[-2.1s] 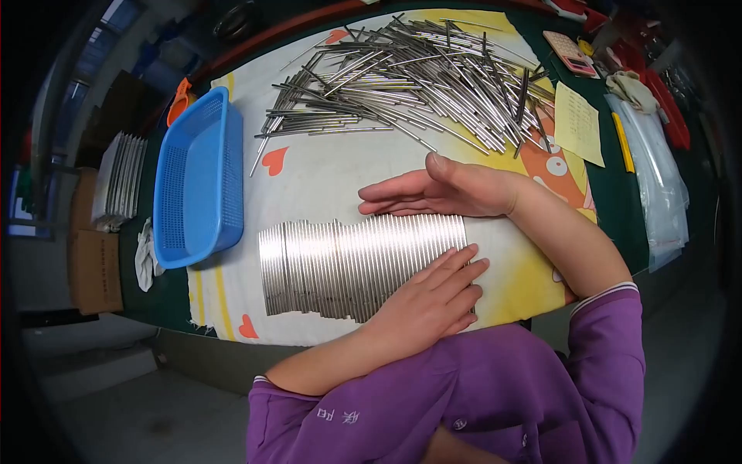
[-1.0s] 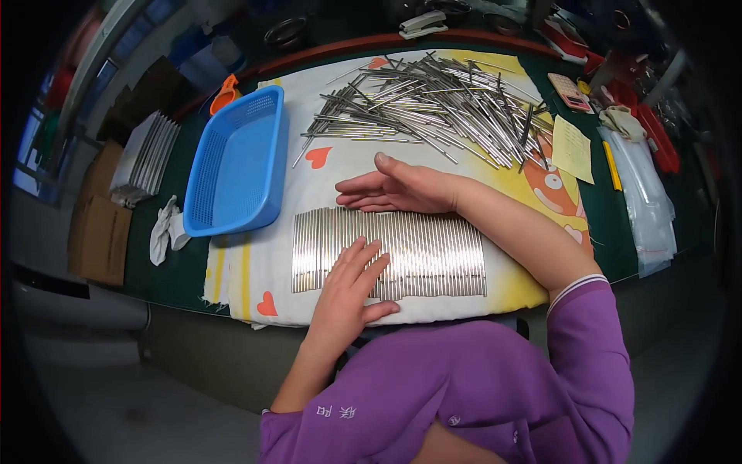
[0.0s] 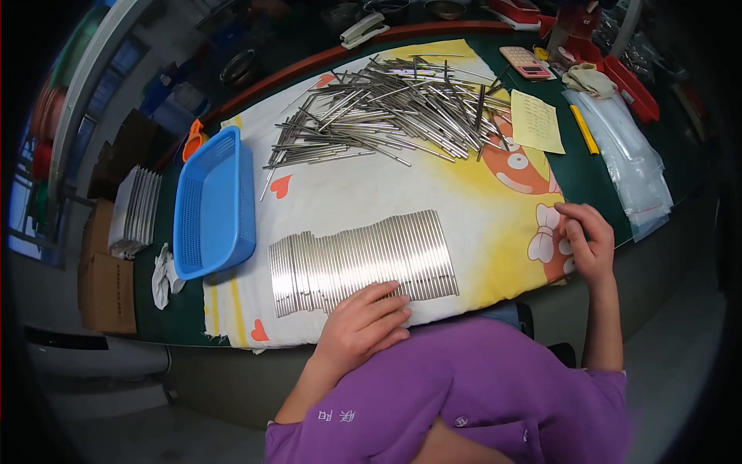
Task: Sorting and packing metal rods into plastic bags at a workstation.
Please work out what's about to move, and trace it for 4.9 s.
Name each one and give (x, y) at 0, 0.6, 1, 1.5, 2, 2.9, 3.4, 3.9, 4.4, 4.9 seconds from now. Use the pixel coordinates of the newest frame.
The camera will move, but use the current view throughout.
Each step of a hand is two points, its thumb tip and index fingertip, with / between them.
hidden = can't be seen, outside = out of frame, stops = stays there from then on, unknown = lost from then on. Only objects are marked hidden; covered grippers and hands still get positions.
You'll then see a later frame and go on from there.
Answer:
left hand: (408, 335)/(406, 311) (498, 358)/(504, 342) (527, 330)/(540, 313) (538, 270)/(566, 241) unknown
right hand: (568, 223)/(559, 210) (569, 229)/(567, 230) (561, 231)/(559, 229) (656, 167)/(661, 151) unknown

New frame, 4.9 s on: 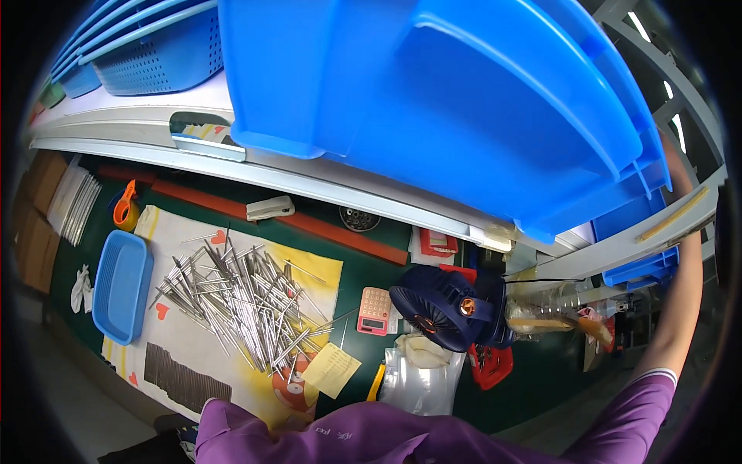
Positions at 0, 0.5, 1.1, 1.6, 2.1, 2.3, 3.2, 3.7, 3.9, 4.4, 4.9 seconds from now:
dark grey sanding block: hidden (696, 332) (355, 419) (335, 416) (365, 394) (366, 395) (240, 392) (238, 391) (241, 393) (246, 384) (253, 380)
right hand: (636, 136)/(637, 123) (665, 375)/(680, 365) (362, 431)/(368, 408) (342, 426)/(357, 412) (373, 405)/(382, 391) (362, 404)/(382, 393) (250, 408)/(243, 395) (250, 407)/(239, 396) (253, 407)/(241, 396) (256, 400)/(251, 387) (261, 396)/(259, 384)

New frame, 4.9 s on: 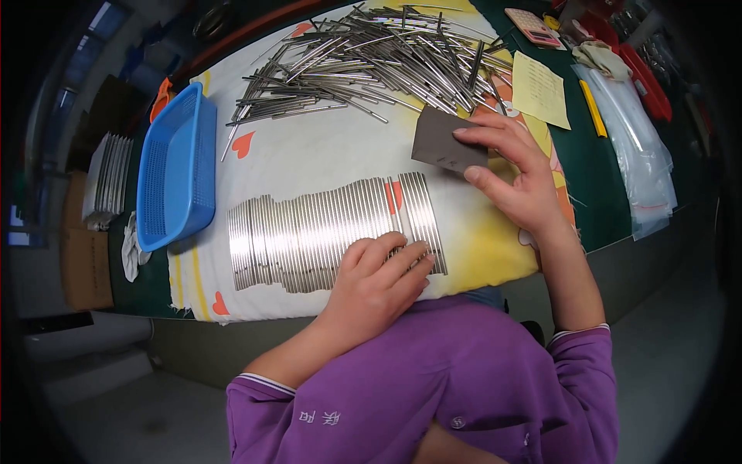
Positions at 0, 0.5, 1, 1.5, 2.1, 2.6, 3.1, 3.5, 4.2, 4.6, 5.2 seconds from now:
dark grey sanding block: (449, 142) (455, 135) (449, 157) (449, 150) (453, 143) (437, 185) (432, 193) (437, 194) (438, 192) (428, 194) (464, 150)
row of aligned metal rods: (330, 235) (324, 234) (319, 237) (319, 238) (317, 237) (314, 237) stops
left hand: (417, 284)/(430, 260) (399, 287)/(407, 260) (407, 280)/(408, 257) (406, 281)/(411, 255) (416, 281)/(426, 256) stops
right hand: (472, 174)/(465, 136) (477, 170)/(472, 132) (472, 187)/(459, 152) (473, 179)/(461, 145) (477, 174)/(467, 138) (469, 213)/(448, 180) (462, 216)/(441, 190) (464, 217)/(443, 190) (463, 216)/(442, 190) (461, 216)/(440, 190) (487, 182)/(472, 146)

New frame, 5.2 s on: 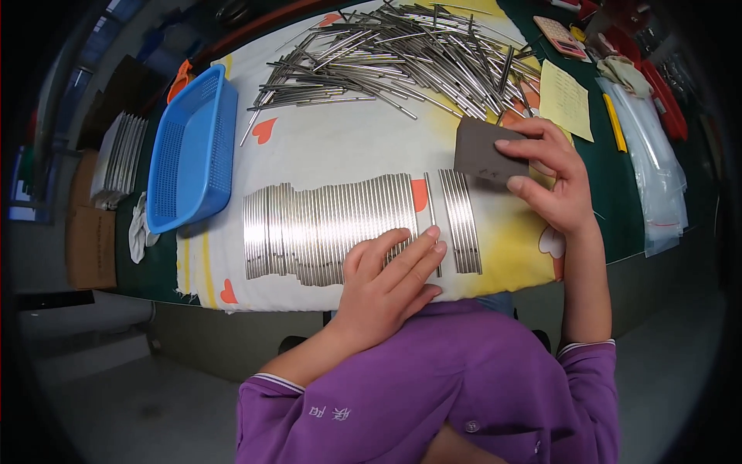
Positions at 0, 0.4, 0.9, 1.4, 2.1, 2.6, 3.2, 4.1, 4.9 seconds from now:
dark grey sanding block: (490, 152) (479, 145) (482, 143) (482, 143) (437, 131) (429, 153) (414, 157) (436, 143) (411, 160)
left hand: (427, 288)/(434, 254) (408, 281)/(410, 248) (400, 275)/(398, 239) (410, 279)/(406, 239) (413, 278)/(418, 238) (413, 281)/(417, 241) (415, 284)/(418, 243) (413, 285)/(416, 243) (409, 286)/(415, 252)
right hand: (511, 186)/(499, 149) (500, 177)/(492, 140) (504, 176)/(497, 140) (501, 176)/(495, 141) (459, 158)/(448, 126) (457, 178)/(439, 149) (450, 177)/(427, 153) (459, 171)/(437, 144) (445, 181)/(426, 156)

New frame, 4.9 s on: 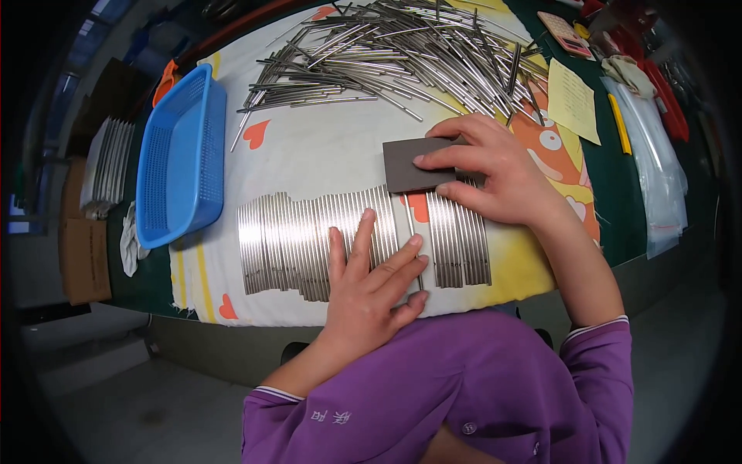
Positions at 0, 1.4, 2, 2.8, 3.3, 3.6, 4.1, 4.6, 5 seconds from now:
dark grey sanding block: (419, 165) (462, 106) (459, 113) (459, 115) (460, 116) (460, 116) (431, 154) (428, 185) (426, 197)
left hand: (415, 295)/(421, 260) (386, 301)/(382, 286) (367, 299)/(365, 285) (362, 299)/(369, 284) (376, 301)/(379, 276) (383, 299)/(389, 276) (388, 295)/(390, 275) stops
right hand: (454, 187)/(435, 162) (486, 133)/(475, 98) (481, 142)/(469, 108) (483, 142)/(470, 109) unknown

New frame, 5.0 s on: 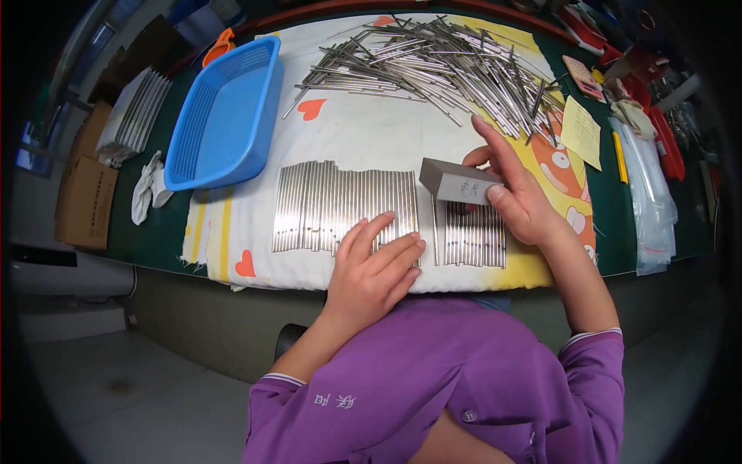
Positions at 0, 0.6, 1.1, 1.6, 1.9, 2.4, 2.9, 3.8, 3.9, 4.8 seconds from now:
dark grey sanding block: (460, 183) (455, 178) (471, 191) (479, 169) (472, 174) (461, 183) (450, 195) (445, 198) (457, 198) (443, 198)
left hand: (411, 271)/(416, 249) (415, 270)/(420, 245) (414, 270)/(421, 251) (420, 273)/(429, 253) stops
right hand: (488, 193)/(475, 123) (475, 203)/(463, 169) (491, 211)/(475, 180) (498, 190)/(488, 157) (493, 199)/(479, 162) (488, 210)/(472, 175) (476, 220)/(461, 193) (474, 222)/(461, 196) (483, 223)/(469, 196) (471, 222)/(456, 195)

